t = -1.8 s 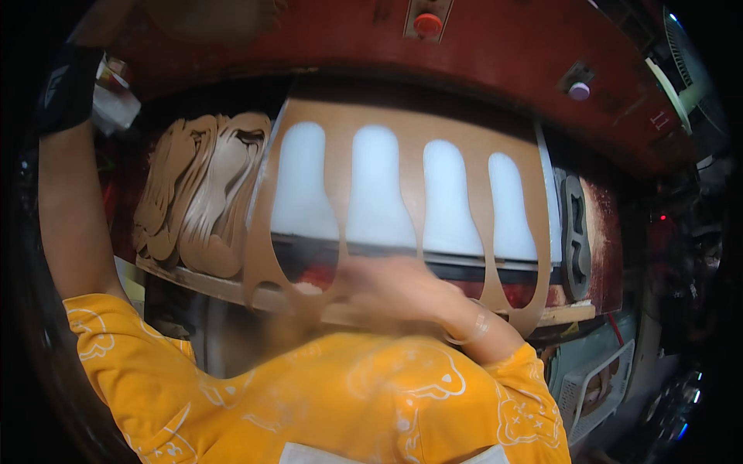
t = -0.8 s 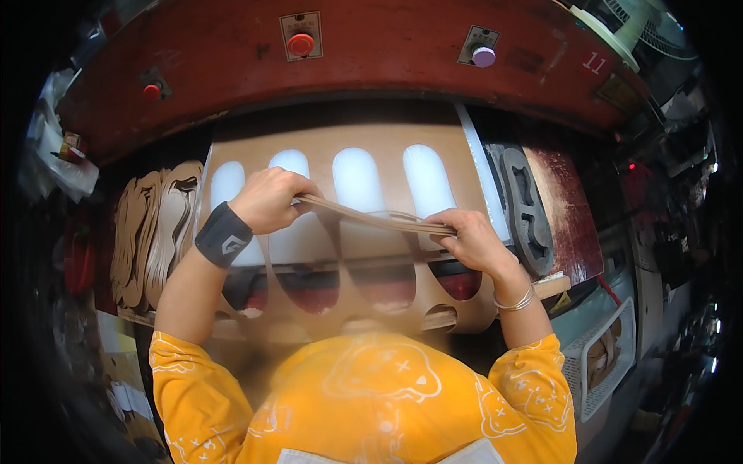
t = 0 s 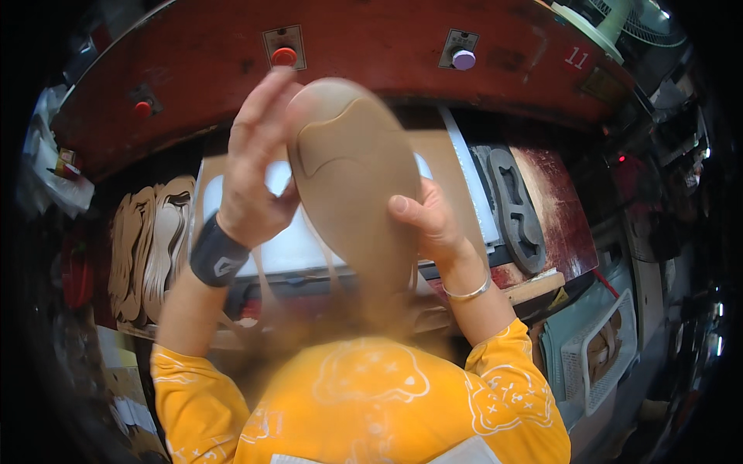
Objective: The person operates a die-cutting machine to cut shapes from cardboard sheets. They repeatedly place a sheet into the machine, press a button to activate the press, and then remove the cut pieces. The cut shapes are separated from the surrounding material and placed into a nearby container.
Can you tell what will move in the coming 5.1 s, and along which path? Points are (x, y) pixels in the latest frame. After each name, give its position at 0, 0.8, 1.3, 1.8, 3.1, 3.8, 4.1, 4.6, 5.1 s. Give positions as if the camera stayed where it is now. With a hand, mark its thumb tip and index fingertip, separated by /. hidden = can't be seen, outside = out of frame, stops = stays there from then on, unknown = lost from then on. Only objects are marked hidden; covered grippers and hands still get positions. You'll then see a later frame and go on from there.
tan sheet with sole-shaped holes: (319, 238) (319, 238) (319, 238) (319, 238) (319, 238) (331, 136) (333, 135) (365, 138) (329, 130)
gray sole-shaped cutting die: (515, 209) (515, 209) (515, 209) (515, 209) (515, 209) (515, 209) (515, 209) (495, 142) (400, 97)
stack of tan sole cutouts: (358, 197) (383, 193) (477, 196) (349, 262) (146, 182) (142, 162) stops
tan inner offcut pieces: hidden (418, 182) (490, 264) (620, 337) hidden (602, 317) stops
left hand: (312, 168)/(327, 124) (348, 174)/(401, 179) (443, 207)/(474, 204) (273, 159)/(340, 147) (152, 153)/(140, 143) (227, 119)/(220, 110) (211, 183)/(208, 169) (216, 177)/(220, 152) (224, 171)/(226, 148)
right hand: (393, 201)/(365, 182) (437, 203)/(417, 194) (511, 265)/(509, 224) (633, 327)/(625, 313) (442, 147)/(440, 132) (474, 136)/(476, 130) (498, 198)/(499, 189) (489, 181)/(504, 151) (402, 139)/(411, 109)

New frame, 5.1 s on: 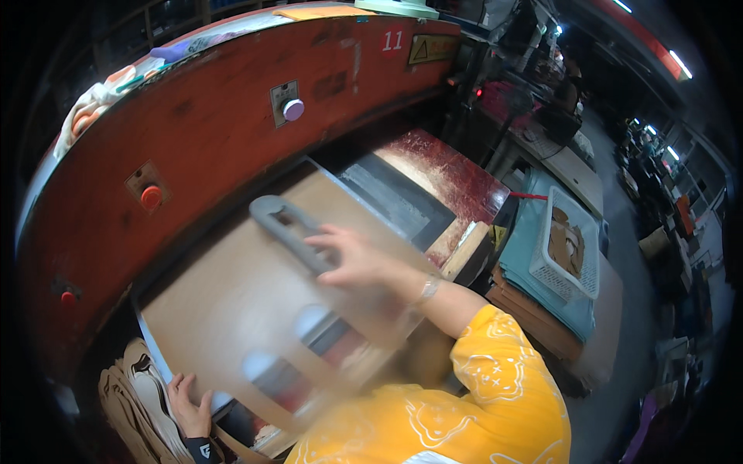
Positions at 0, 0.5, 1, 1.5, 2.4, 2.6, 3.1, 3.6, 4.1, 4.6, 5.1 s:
tan sheet with sole-shaped holes: (267, 302) (267, 302) (267, 302) (267, 302) (251, 331) (269, 356) (269, 356) (248, 346) (192, 310) (192, 310) (243, 330)
gray sole-shaped cutting die: (296, 235) (251, 283) (168, 328) (189, 325) (226, 335) (225, 336) (223, 337) (221, 338) (180, 322) (224, 276) (261, 288)
red sliding press table with white board: (308, 348) (308, 348) (308, 348) (308, 348) (281, 334) (275, 334) (278, 340) (279, 362) (260, 370) (260, 370) (279, 363)
left hand: (207, 398)/(190, 380) (214, 385)/(193, 374) (215, 385)/(194, 374) (211, 390)/(193, 378) (265, 421)/(257, 418) (261, 417)/(257, 418) (259, 417)/(259, 422) (268, 421)/(268, 425) (225, 386)/(199, 371) (223, 388)/(202, 374) (268, 414)/(265, 414)
right hand: (330, 280)/(313, 239) (286, 312)/(261, 274) (220, 352)/(192, 330) (241, 336)/(220, 290) (323, 137)/(367, 102) (365, 191)/(391, 154) (350, 365)/(334, 352) (327, 350)/(322, 335) (222, 337)/(191, 309) (275, 293)/(245, 271) (310, 128)/(351, 93)

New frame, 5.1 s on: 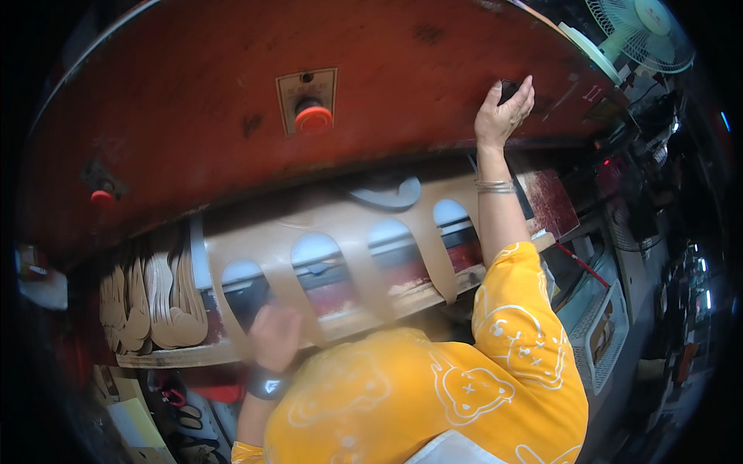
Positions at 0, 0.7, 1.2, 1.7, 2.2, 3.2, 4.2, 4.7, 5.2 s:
tan sheet with sole-shaped holes: (342, 215) (344, 241) (334, 217) (342, 235) (342, 235) (342, 235) (342, 235) (342, 235) (328, 286)
gray sole-shaped cutting die: (381, 188) (381, 189) (380, 190) (353, 163) (430, 159) hidden (441, 250) (523, 253) (531, 269)
red sliding press table with white board: (337, 273) (349, 274) (338, 270) (333, 280) (333, 280) (372, 249) (369, 340) stops
left hand: (295, 317)/(292, 315) (289, 306)/(274, 283) (293, 311)/(277, 277) (295, 325)/(280, 284) (292, 323)/(278, 288) (273, 305)/(258, 279) (312, 414)/(306, 390) (263, 431)/(240, 415) (208, 414)/(197, 402)
right hand: (494, 87)/(532, 82) (401, 305)/(396, 291) (410, 268)/(406, 253) (385, 204)/(368, 165) (445, 172)/(446, 142) (424, 282)/(434, 270) (451, 288)/(453, 240) (523, 290)/(534, 259) (520, 361)/(518, 361)

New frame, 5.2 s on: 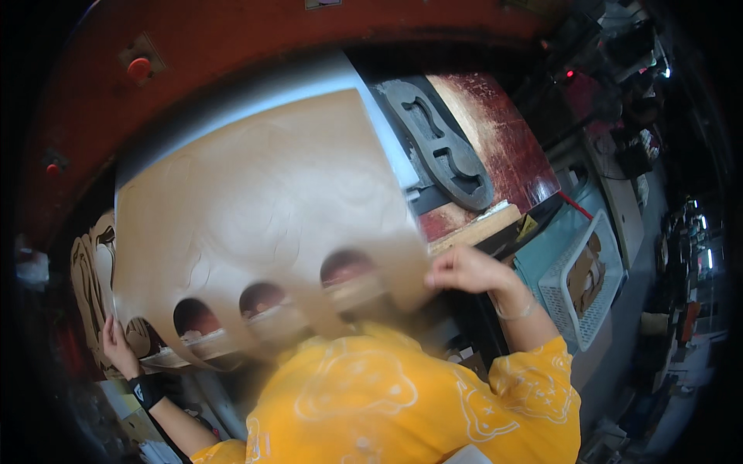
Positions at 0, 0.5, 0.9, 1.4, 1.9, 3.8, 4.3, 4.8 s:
tan sheet with sole-shaped holes: (267, 215) (252, 217) (248, 222) (239, 220) (249, 239) (261, 243) (234, 245) (213, 243)
stack of tan sole cutouts: hidden hidden hidden (370, 201) (260, 122) hidden (147, 265) hidden
left hand: (116, 315)/(112, 308) (369, 263)/(371, 218) (375, 250)/(383, 208) (359, 189)/(354, 191) (258, 72)/(259, 77) unknown
right hand: (424, 263)/(427, 267) (402, 248)/(388, 245) (402, 248)/(386, 238) (405, 262)/(401, 256) (413, 269)/(411, 259) (296, 242)/(301, 235) (210, 280)/(216, 288) (236, 276)/(210, 251)

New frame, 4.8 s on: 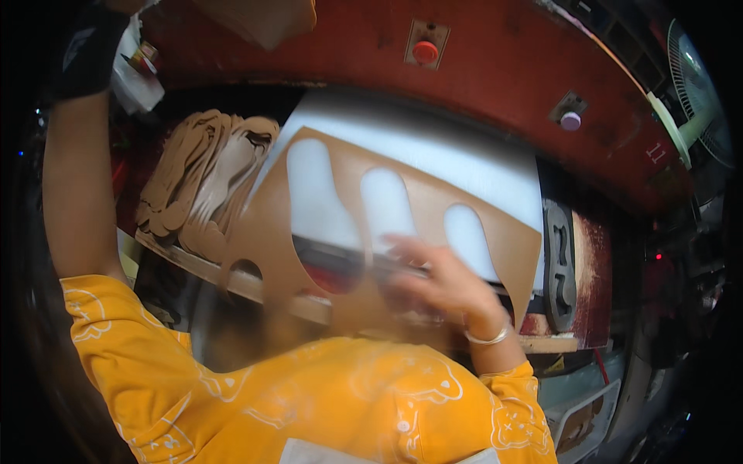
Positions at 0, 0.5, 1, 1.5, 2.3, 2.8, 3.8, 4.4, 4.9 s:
tan sheet with sole-shaped holes: (360, 226) (414, 224) (414, 224) (414, 224) (414, 224) (414, 224) (408, 229) (466, 302) outside
stack of tan sole cutouts: (255, 17) (519, 227) (481, 165) (491, 178) (515, 171) (374, 77) (236, 102) hidden hidden
tan inner offcut pieces: hidden hidden hidden (496, 181) (604, 408) (594, 416) (574, 431) stops
right hand: (406, 275)/(394, 242) (491, 235)/(413, 214) (504, 225)/(481, 188) (489, 207)/(504, 183) (619, 393)/(610, 381) (522, 246)/(525, 236) (539, 300)/(538, 286) outside unknown

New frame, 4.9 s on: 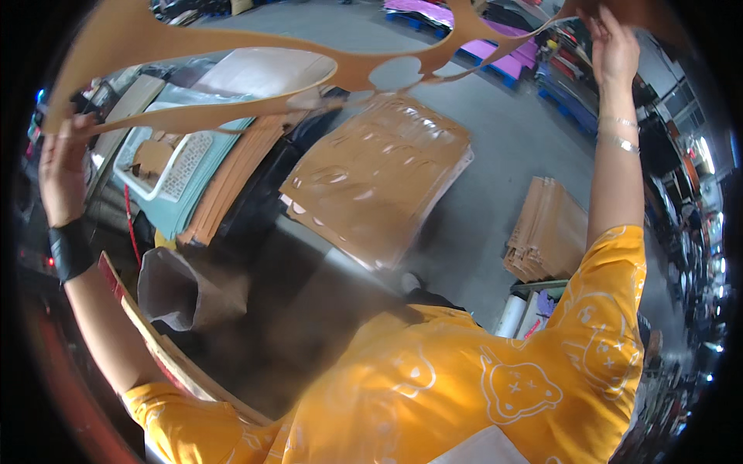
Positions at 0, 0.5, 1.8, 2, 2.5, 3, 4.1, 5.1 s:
tan sheet with sole-shaped holes: (342, 70) (370, 165) (370, 165) (370, 165) (370, 165) (370, 165) (370, 165) hidden
uncut tan sheet: (555, 230) (555, 230) (580, 238) (580, 238) (587, 231) (657, 209) (578, 245) hidden
left hand: (65, 137)/(74, 116) (338, 353)/(332, 350) (433, 322)/(428, 323) (438, 323)/(431, 324) (440, 306)/(439, 313) (446, 258)/(443, 257) (546, 216)/(529, 211) outside
right hand: (604, 12)/(601, 8) (497, 274)/(493, 262) (545, 259)/(533, 267) (539, 266)/(529, 268) (556, 260)/(550, 262) (668, 189)/(666, 195) (516, 184)/(511, 187) unknown

